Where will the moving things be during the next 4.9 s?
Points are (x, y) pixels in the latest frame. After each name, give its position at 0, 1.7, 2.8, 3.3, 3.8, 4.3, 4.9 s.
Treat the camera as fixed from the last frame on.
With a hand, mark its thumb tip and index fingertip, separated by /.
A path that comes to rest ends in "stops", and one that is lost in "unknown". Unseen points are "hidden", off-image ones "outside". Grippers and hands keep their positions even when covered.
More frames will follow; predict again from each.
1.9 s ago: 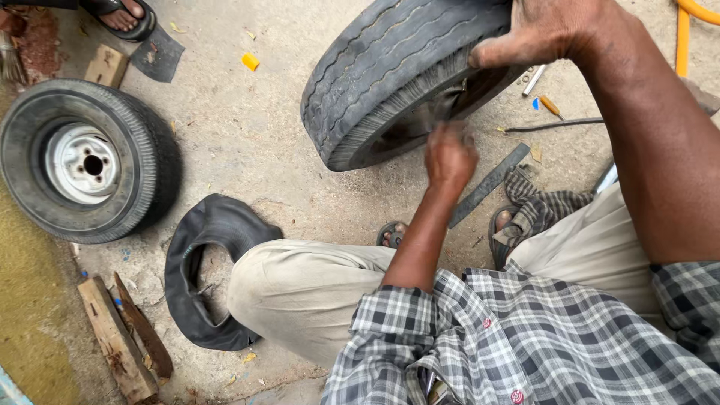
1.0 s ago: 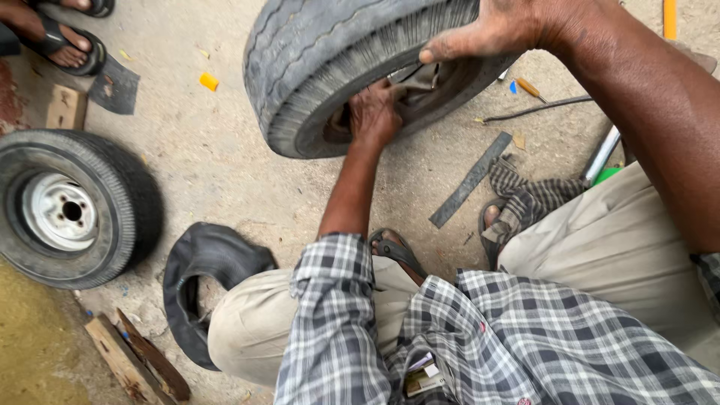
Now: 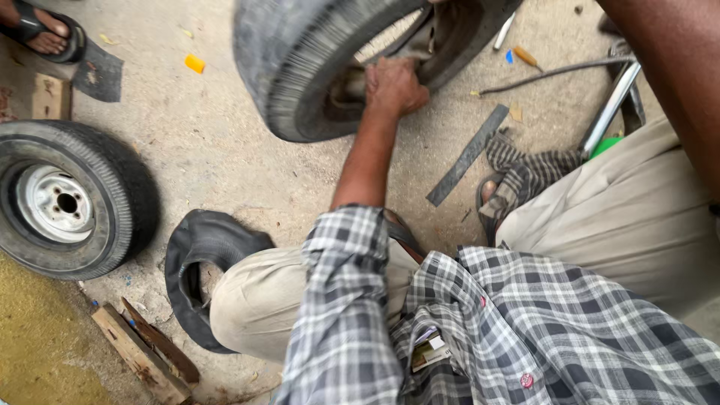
worn grey tire without rim: (371, 51) (391, 64) hidden (452, 31) (432, 48) (423, 63) (433, 46)
dusty dark rubber tire flap: (414, 58) (421, 73) (420, 63) hidden hidden hidden (441, 68)
left hand: (415, 96)/(414, 77) (446, 106)/(438, 68) (450, 118)/(447, 65) (417, 190)/(397, 162) (424, 118)/outside (427, 104)/outside (438, 94)/outside
right hand: (450, 44)/(465, 26) (478, 22)/outside unknown

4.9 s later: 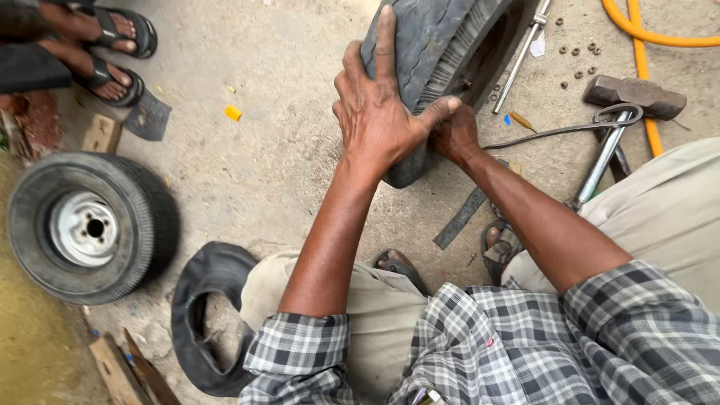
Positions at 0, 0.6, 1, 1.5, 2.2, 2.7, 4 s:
worn grey tire without rim: (450, 68) (452, 54) (463, 59) (453, 50) (453, 58) (431, 63) (427, 83)
dusty dark rubber tire flap: (452, 104) (447, 112) (454, 118) (451, 100) (462, 102) (455, 123) (441, 203)
left hand: (453, 108)/(386, 21) (452, 98)/(383, 12) (467, 100)/(398, 28) (457, 89)/(385, 32) (457, 80)/(380, 19) (420, 67)/(345, 20) (419, 77)/(349, 21)
right hand: (427, 113)/(432, 118) (456, 104)/(450, 100) (451, 101)/(464, 114) (457, 99)/(457, 102) (469, 88)/(469, 96) (466, 149)/(482, 141) (457, 253)/(438, 234)

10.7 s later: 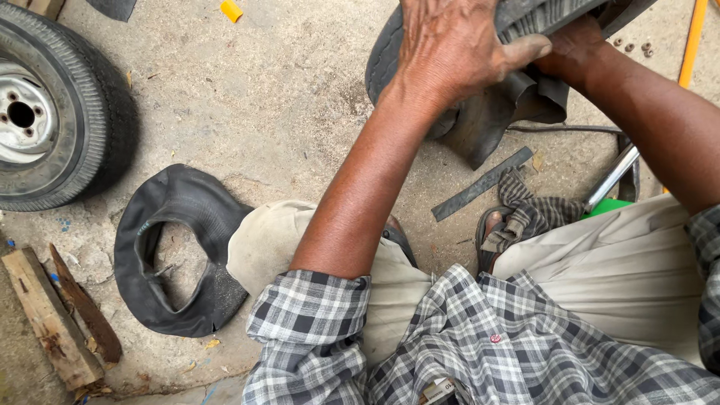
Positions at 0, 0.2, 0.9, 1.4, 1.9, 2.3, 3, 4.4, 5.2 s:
worn grey tire without rim: hidden hidden hidden (493, 62) (489, 59) (491, 60) (473, 72) (377, 47) (483, 71)
dusty dark rubber tire flap: (501, 110) (495, 117) (471, 130) (486, 145) (479, 141) (474, 144) (469, 137) (469, 113) (470, 142)
right hand: (513, 47)/(517, 17) (524, 71)/(520, 40) (468, 58)/(470, 31) (470, 60)/(471, 39) (468, 69)/(470, 54) (482, 75)/(486, 65) (485, 103)/(489, 99) unknown

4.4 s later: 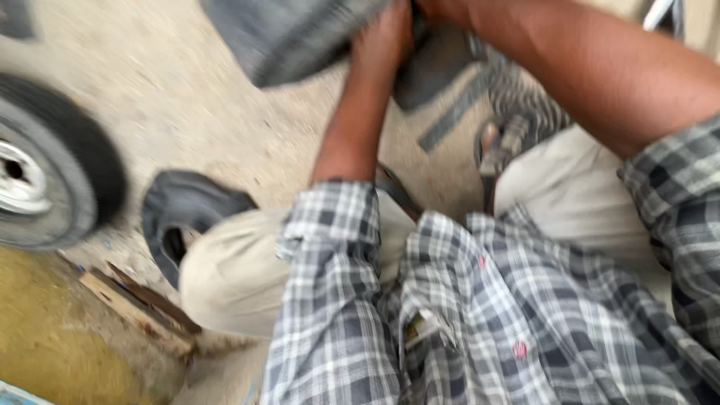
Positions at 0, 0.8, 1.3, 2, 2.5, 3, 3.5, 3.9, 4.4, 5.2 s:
worn grey tire without rim: (309, 28) (430, 16) (419, 19) (426, 18) (444, 18) (432, 7) (415, 8) (437, 1) outside outside
dusty dark rubber tire flap: (433, 65) (439, 102) (434, 105) (429, 105) (432, 116) (422, 93) (420, 99) (430, 97) (426, 86) (441, 64)
left hand: (405, 30)/(404, 23) (408, 51)/(407, 32) (399, 44)/(397, 29) (393, 24)/(391, 18) (397, 15)/(396, 12) (397, 5)/(396, 6) outside/(395, 2) outside outside outside

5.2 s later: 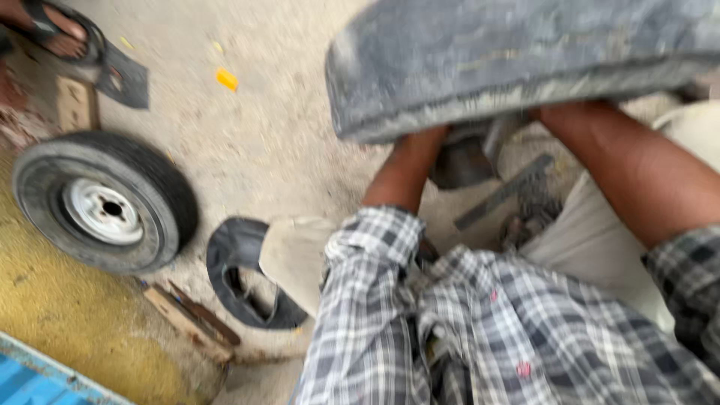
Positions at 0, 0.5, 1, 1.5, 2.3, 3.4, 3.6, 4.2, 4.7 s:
worn grey tire without rim: (523, 62) (522, 85) (512, 87) (527, 87) (501, 112) (451, 84) (484, 106) (462, 90) (470, 102)
dusty dark rubber tire flap: (470, 155) (472, 169) (472, 169) (481, 174) (476, 192) (489, 167) (483, 178) (476, 198) (468, 195)
left hand: (460, 56)/(456, 40) (463, 71)/(456, 51) (463, 75)/(456, 53) (465, 72)/(458, 49) (448, 112)/(446, 90) (453, 135)/(451, 126) (457, 127)/(456, 117) (450, 181)/(433, 160) (455, 195)/(433, 187)
right hand: (476, 84)/(471, 73) (473, 81)/(470, 71) (477, 90)/(476, 80) (474, 102)/(474, 93) (475, 116)/(478, 109) (493, 112)/(477, 100) (489, 125)/(474, 103) (463, 177)/(476, 134) (473, 157)/(462, 165)

